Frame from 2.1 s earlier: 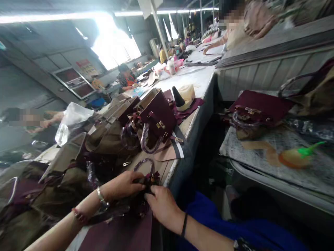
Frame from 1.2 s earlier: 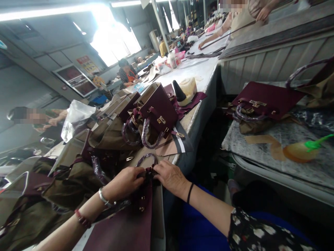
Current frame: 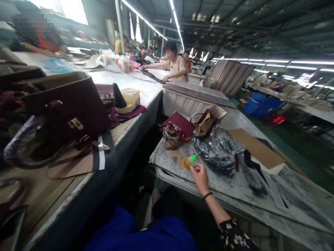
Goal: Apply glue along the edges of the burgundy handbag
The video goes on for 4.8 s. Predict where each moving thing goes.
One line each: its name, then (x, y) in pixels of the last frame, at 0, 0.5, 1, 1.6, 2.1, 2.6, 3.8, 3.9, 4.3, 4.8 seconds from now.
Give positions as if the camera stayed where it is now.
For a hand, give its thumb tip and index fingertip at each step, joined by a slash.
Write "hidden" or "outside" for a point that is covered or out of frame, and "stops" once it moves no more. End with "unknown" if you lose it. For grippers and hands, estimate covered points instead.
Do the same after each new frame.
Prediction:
glue bottle with green nozzle: (189, 162) (169, 172) (123, 195) (76, 214) (66, 211) (20, 215) outside outside outside outside

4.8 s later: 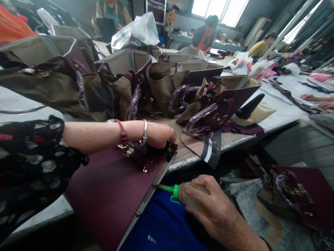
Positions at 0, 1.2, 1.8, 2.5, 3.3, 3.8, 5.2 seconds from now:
burgundy handbag: (117, 188) (114, 186) (105, 176) (115, 179) (129, 173) (129, 183) (91, 209)
glue bottle with green nozzle: (192, 195) (185, 212) (191, 200) (188, 182) (184, 176) (185, 185) (179, 188)
left hand: (163, 145)/(172, 150) (159, 140)/(168, 145) (136, 120)/(156, 124) (146, 130)/(154, 133) (156, 141)/(159, 139) (143, 168)/(159, 160) (88, 235)/(128, 206)
right hand: (196, 194)/(187, 184) (187, 220)/(177, 205) (187, 204)/(184, 192) (185, 186)/(181, 177) (182, 181)/(179, 171) (183, 190)/(180, 179) (174, 194)/(175, 182)

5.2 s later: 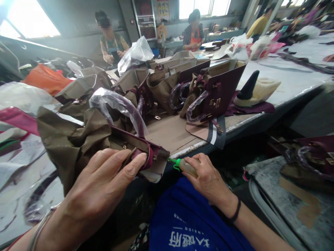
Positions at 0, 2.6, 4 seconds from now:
glue bottle with green nozzle: (189, 167) (184, 160) (183, 163)
left hand: (128, 172)/(146, 155) (105, 203)/(124, 189) unknown
right hand: (186, 172)/(184, 161) (181, 166)/(180, 155) (182, 168)/(180, 157)

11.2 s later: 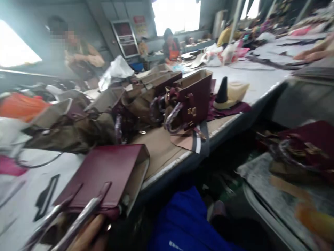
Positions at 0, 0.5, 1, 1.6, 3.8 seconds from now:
glue bottle with green nozzle: hidden hidden (206, 200) (166, 180) (162, 194)

